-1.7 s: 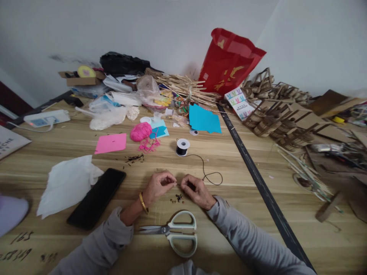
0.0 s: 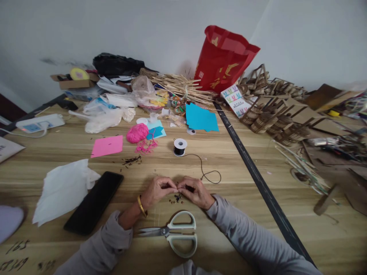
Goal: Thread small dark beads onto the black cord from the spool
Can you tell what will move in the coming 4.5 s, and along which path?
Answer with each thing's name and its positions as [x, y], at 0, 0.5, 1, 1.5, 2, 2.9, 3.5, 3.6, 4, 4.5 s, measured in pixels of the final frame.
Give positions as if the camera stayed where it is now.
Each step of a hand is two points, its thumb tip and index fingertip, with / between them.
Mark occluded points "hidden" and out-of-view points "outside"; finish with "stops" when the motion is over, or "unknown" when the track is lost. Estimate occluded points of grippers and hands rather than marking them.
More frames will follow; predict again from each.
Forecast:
small dark bead: [177, 189] [178, 191] [178, 189] [177, 183] [176, 182] [177, 184] stops
left hand: [178, 191]/[176, 192] [179, 192]/[177, 193] [178, 192]/[178, 190] [176, 186]/[177, 185] [175, 185]/[176, 181] [175, 187]/[176, 184] stops
right hand: [178, 190]/[177, 191] [179, 191]/[179, 193] [180, 188]/[179, 190] [181, 187]/[181, 180] [181, 185]/[179, 186] [179, 187]/[178, 186] [181, 186]/[180, 189] stops

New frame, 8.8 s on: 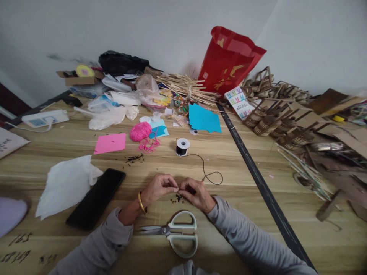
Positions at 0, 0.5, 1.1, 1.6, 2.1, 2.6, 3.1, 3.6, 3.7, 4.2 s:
small dark bead: hidden hidden hidden hidden hidden hidden [178, 195] [177, 195] [177, 192] [177, 184]
left hand: [179, 191]/[177, 189] [178, 188]/[177, 189] [176, 182]/[174, 184] [175, 183]/[174, 184] [179, 188]/[177, 189] [179, 188]/[177, 190] [179, 197]/[179, 196] [178, 195]/[179, 197] [178, 193]/[179, 195] [175, 186]/[177, 186]
right hand: [179, 193]/[182, 192] [180, 191]/[181, 191] [188, 187]/[183, 184] [184, 186]/[181, 184] [180, 193]/[180, 188] [180, 190]/[180, 191] [187, 179]/[187, 182] [186, 181]/[186, 181] [185, 182]/[185, 183] [182, 186]/[182, 188]

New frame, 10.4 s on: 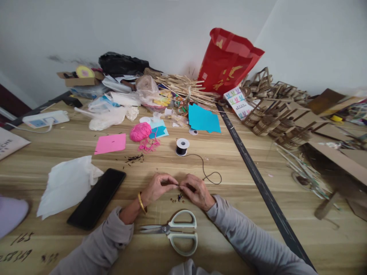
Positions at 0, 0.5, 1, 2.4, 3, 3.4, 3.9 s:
black cord: [204, 176] [204, 176] [205, 176] [199, 187] [207, 177] stops
right hand: [181, 187]/[181, 189] [179, 189]/[180, 189] [179, 190]/[180, 189] [206, 167]/[197, 170] [179, 190]/[180, 186] [182, 188]/[179, 186] [185, 188]/[181, 186]

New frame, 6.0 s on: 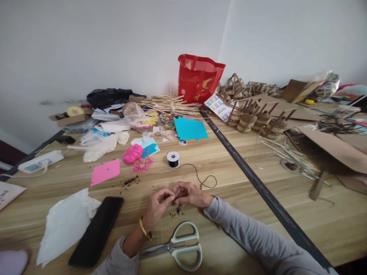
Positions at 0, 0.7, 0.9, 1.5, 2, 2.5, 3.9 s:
left hand: [175, 197]/[175, 199] [173, 193]/[175, 196] [175, 197]/[175, 196] [175, 198]/[174, 202] [175, 196]/[174, 199] [175, 198]/[173, 200] [172, 217]/[174, 216]
right hand: [175, 204]/[175, 196] [177, 195]/[177, 196] [177, 196]/[178, 197] [177, 199]/[177, 199] [177, 199]/[178, 200] [179, 193]/[178, 197] [178, 197]/[179, 198]

